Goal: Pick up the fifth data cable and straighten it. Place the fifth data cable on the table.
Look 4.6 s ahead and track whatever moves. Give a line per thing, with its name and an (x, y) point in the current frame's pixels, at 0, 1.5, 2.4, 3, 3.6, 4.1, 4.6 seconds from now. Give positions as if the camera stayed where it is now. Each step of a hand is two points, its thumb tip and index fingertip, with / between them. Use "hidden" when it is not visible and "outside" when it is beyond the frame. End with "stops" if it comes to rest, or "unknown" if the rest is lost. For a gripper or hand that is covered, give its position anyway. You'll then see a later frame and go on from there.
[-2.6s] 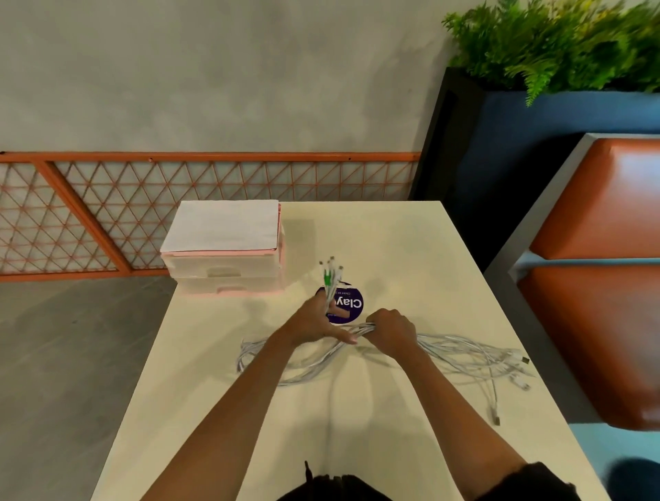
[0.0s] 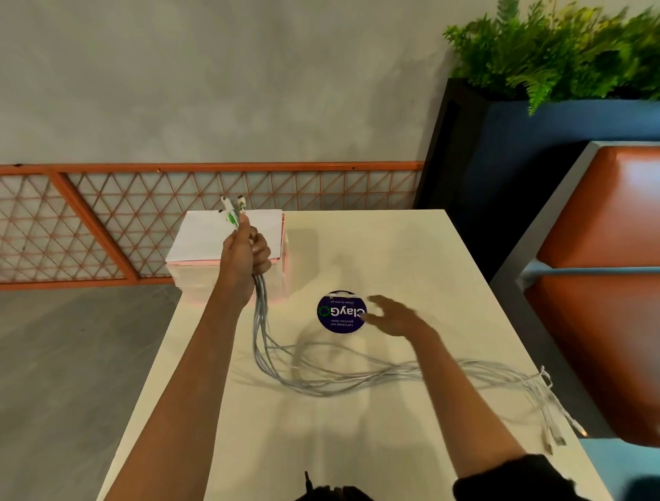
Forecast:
bundle of white data cables: (330, 386) (330, 387) (384, 345) (393, 326) (368, 335) (345, 343) (382, 347)
left hand: (244, 215)/(253, 239) (181, 213)/(196, 226) (243, 287)/(245, 325) (293, 261)/(289, 294) (286, 258)/(277, 288) (285, 262)/(288, 289) (298, 282)/(288, 265)
right hand: (357, 318)/(365, 299) (269, 309)/(286, 337) (288, 248)/(309, 271) (303, 234)/(337, 247) (309, 244)/(307, 236) (294, 262)/(301, 277) (305, 262)/(321, 281)

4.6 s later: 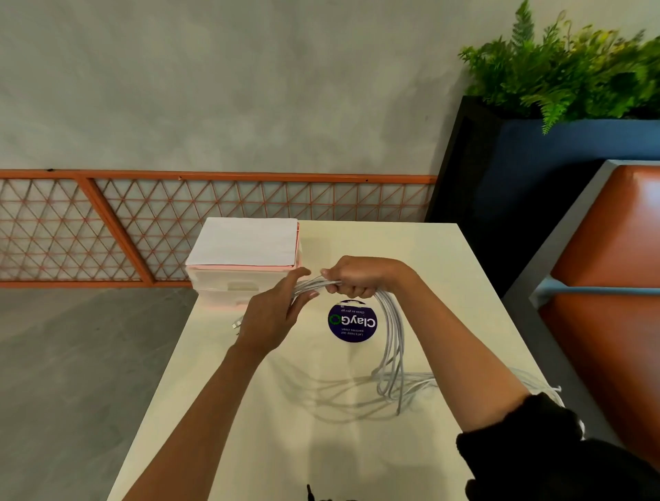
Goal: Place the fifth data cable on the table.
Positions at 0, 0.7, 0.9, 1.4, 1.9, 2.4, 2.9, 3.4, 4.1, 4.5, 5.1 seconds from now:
bundle of white data cables: (393, 356) (374, 357) (399, 353) (406, 347) (423, 337) (423, 319) (432, 308) (427, 304) (415, 328) (404, 330) (402, 338)
left hand: (313, 289)/(304, 273) (300, 279)/(294, 278) (297, 278)/(291, 275) (304, 275)/(302, 270) (294, 275)/(293, 270) (303, 281)/(316, 293) (322, 288)/(322, 300) (313, 252)/(321, 278) (298, 226)/(327, 226) (283, 225)/(314, 218) (276, 225)/(308, 219)
right hand: (320, 270)/(335, 290) (331, 272)/(333, 274) (320, 274)/(341, 294) (325, 273)/(346, 294) (342, 260)/(365, 283) (351, 245)/(373, 257) (352, 236)/(378, 248) (365, 222)/(381, 245) (369, 269)/(374, 274) (373, 237)/(369, 259) (356, 247)/(368, 277)

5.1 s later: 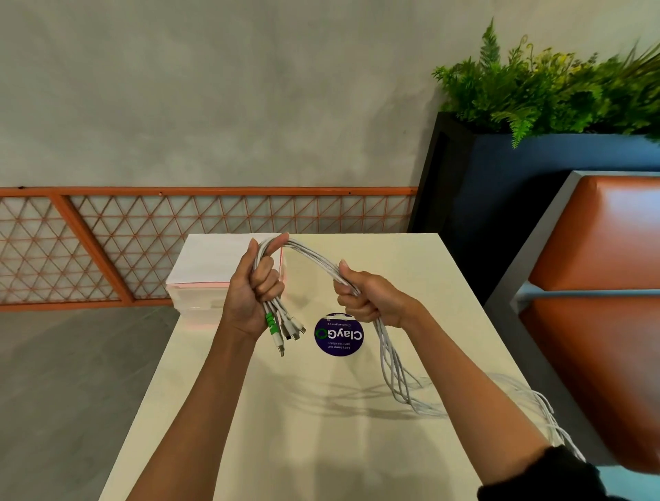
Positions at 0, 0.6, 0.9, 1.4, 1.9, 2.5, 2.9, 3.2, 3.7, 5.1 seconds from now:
bundle of white data cables: (387, 351) (381, 341) (391, 338) (389, 320) (393, 325) (389, 332) (339, 257) (338, 262) (395, 320) (348, 263)
left hand: (258, 243)/(290, 236) (248, 232)/(281, 222) (251, 226)/(284, 217) (236, 197)/(270, 189) (246, 213)/(281, 201) (261, 221)/(282, 213) (246, 211)/(270, 202) (251, 211)/(275, 201) (231, 211)/(256, 203) (221, 208)/(245, 198)
right hand: (339, 261)/(351, 291) (345, 274)/(347, 301) (353, 278)/(347, 286) (345, 251)/(326, 268) (349, 260)/(355, 285) (329, 267)/(340, 300) (348, 257)/(351, 268) (348, 256)/(344, 279) (344, 278)/(346, 292) (351, 266)/(342, 276)

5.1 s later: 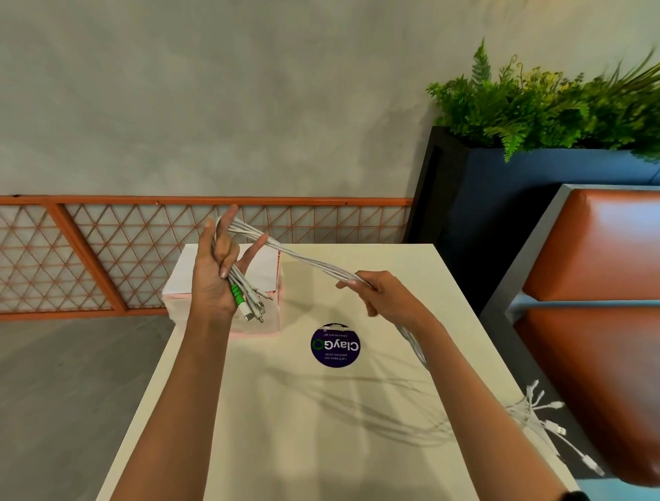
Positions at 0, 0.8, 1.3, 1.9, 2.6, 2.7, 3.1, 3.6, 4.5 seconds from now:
bundle of white data cables: (345, 275) (342, 277) (331, 305) (326, 326) (329, 282) (324, 280) (319, 286) (321, 294) (331, 283)
left hand: (220, 220)/(243, 210) (222, 222)/(245, 212) (283, 240)/(304, 248) (330, 275)/(338, 291) (318, 279)/(326, 302) (314, 281)/(323, 301) (319, 277)/(328, 298) (328, 285)/(334, 301) (330, 276)/(316, 304)
right hand: (348, 277)/(339, 287) (354, 276)/(353, 295) (353, 306)/(357, 310) (315, 301)/(346, 334) (342, 266)/(347, 291) (335, 263)/(349, 288) (321, 269)/(342, 288) (317, 277)/(339, 291) (327, 266)/(348, 290)

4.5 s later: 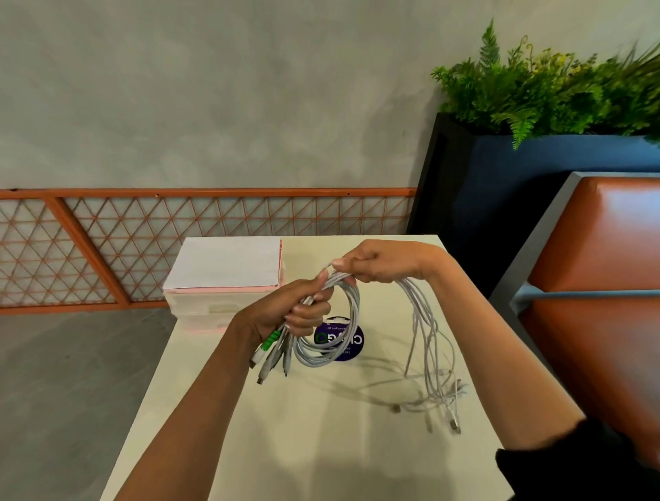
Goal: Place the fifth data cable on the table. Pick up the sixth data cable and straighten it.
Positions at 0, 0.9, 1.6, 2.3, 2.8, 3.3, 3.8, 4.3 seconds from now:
bundle of white data cables: (335, 279) (337, 260) (318, 250) (298, 254) (291, 258) (292, 261) (287, 257) (278, 252)
left hand: (334, 271)/(319, 300) (319, 260)/(315, 292) (276, 236)/(268, 266) (246, 237)/(247, 266) (232, 237)/(233, 267) (225, 235)/(231, 262) (222, 232)/(227, 259) (209, 229)/(217, 257)
right hand: (330, 261)/(352, 286) (324, 265)/(339, 277) (361, 277)/(367, 310) (359, 335)/(359, 344) (363, 308)/(375, 335) (366, 344)/(358, 337) (368, 323)/(368, 339) (377, 305)/(385, 332)

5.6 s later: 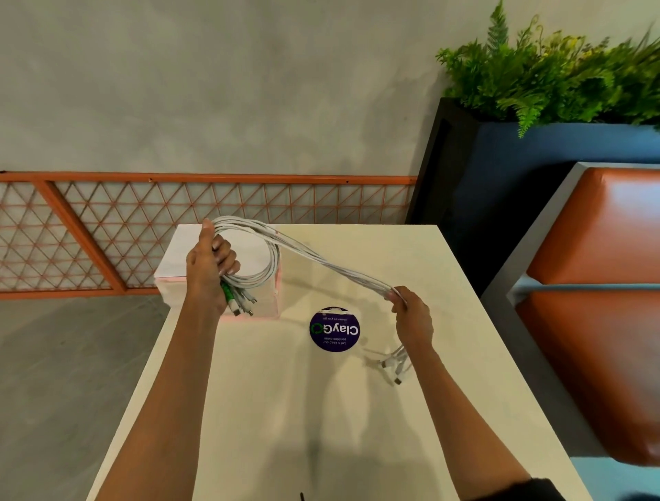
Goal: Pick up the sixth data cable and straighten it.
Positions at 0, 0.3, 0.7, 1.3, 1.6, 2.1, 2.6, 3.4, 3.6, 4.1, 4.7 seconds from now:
bundle of white data cables: (273, 236) (266, 239) (265, 244) (263, 245) (267, 244) (267, 250) (259, 242) (267, 230) (261, 236) (297, 265) (327, 256)
left hand: (211, 219)/(216, 248) (194, 218)/(201, 246) (189, 222)/(195, 252) (192, 223)/(198, 251) (199, 223)/(204, 252) (197, 224)/(200, 253) (194, 223)/(198, 251) (203, 218)/(205, 246) (193, 218)/(192, 246) (237, 236)/(232, 267) (281, 224)/(274, 252)
right hand: (396, 295)/(387, 299) (372, 304)/(379, 315) (387, 337)/(391, 333) (381, 316)/(368, 333) (384, 308)/(387, 332) (374, 335)/(375, 344) (375, 329)/(382, 325) (385, 304)/(393, 310) (372, 324)/(395, 327) (396, 336)/(404, 357) (329, 297)/(340, 276)

